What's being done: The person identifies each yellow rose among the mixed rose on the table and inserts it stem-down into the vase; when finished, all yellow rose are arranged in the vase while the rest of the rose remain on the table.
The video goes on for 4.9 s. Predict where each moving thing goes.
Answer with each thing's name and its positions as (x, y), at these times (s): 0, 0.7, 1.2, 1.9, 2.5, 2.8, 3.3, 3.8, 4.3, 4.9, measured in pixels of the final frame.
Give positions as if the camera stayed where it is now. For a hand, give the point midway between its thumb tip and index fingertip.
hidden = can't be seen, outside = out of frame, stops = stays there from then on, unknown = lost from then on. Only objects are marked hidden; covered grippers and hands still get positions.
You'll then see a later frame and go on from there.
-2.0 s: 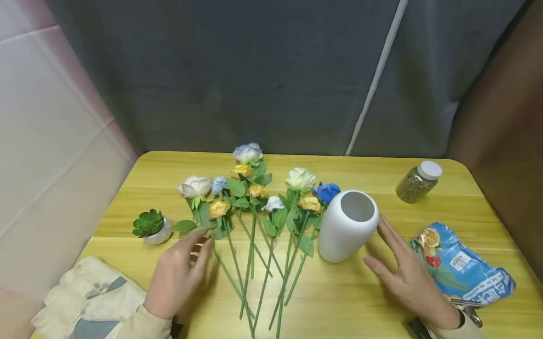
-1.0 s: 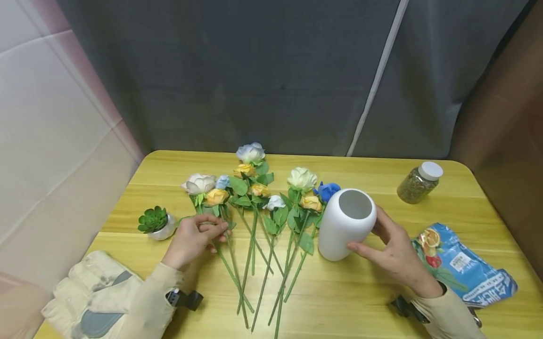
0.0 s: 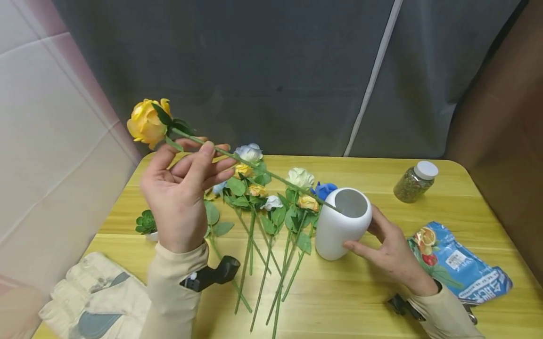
yellow rose: (149, 122) (187, 121) (249, 123) (333, 144) (363, 164) (370, 163) stops
left hand: (198, 152) (228, 149) (275, 157) (327, 181) (332, 188) (328, 187) (258, 191) (241, 224) (245, 216) (249, 213)

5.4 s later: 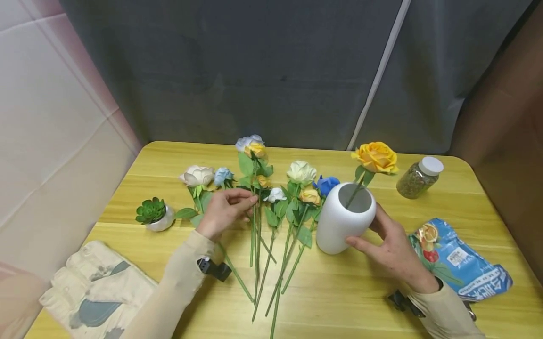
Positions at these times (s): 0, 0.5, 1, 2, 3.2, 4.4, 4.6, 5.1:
yellow rose: (255, 151) (251, 133) (257, 107) (207, 63) (347, 102) (363, 141) stops
left hand: (246, 199) (247, 191) (262, 177) (265, 138) (334, 175) (317, 184) (284, 187) (245, 216)

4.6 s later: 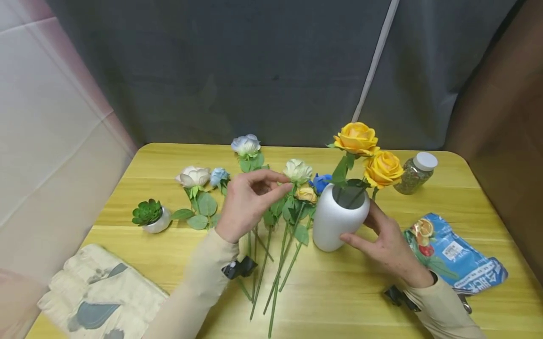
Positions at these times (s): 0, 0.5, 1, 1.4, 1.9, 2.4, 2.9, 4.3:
yellow rose: (255, 181) (255, 181) (255, 181) (255, 178) (249, 167) (245, 150) (249, 131) (191, 94)
left hand: (279, 185) (242, 216) (247, 219) (245, 221) (242, 212) (248, 202) (262, 190) (255, 146)

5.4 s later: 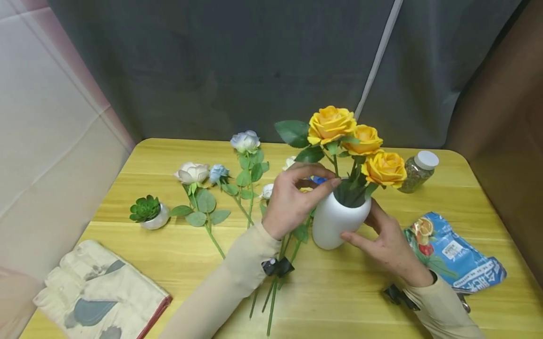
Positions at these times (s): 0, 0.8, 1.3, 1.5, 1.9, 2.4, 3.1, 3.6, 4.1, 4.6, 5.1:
yellow rose: (332, 125) (332, 138) stops
yellow rose: (306, 192) (306, 192) (306, 192) (306, 192) (306, 192) (296, 180) (268, 142) (213, 110) (182, 86) (179, 79) (260, 86)
left hand: (325, 181) (313, 181) (272, 224) (274, 233) (281, 238) (275, 232) (268, 209) (255, 187) (253, 168) (261, 156) (297, 166)

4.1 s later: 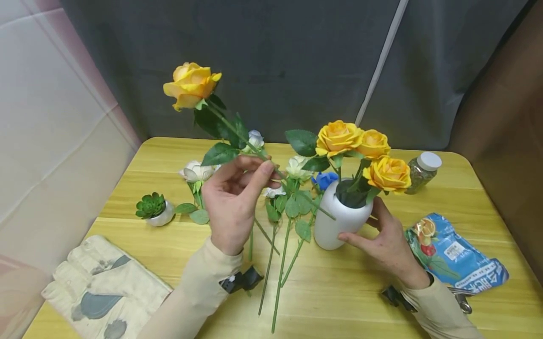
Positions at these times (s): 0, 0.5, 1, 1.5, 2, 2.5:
yellow rose: (192, 86) (189, 79) (266, 86) (317, 100) (320, 106) (320, 111)
left hand: (259, 166) (267, 154) (302, 166) (322, 177) stops

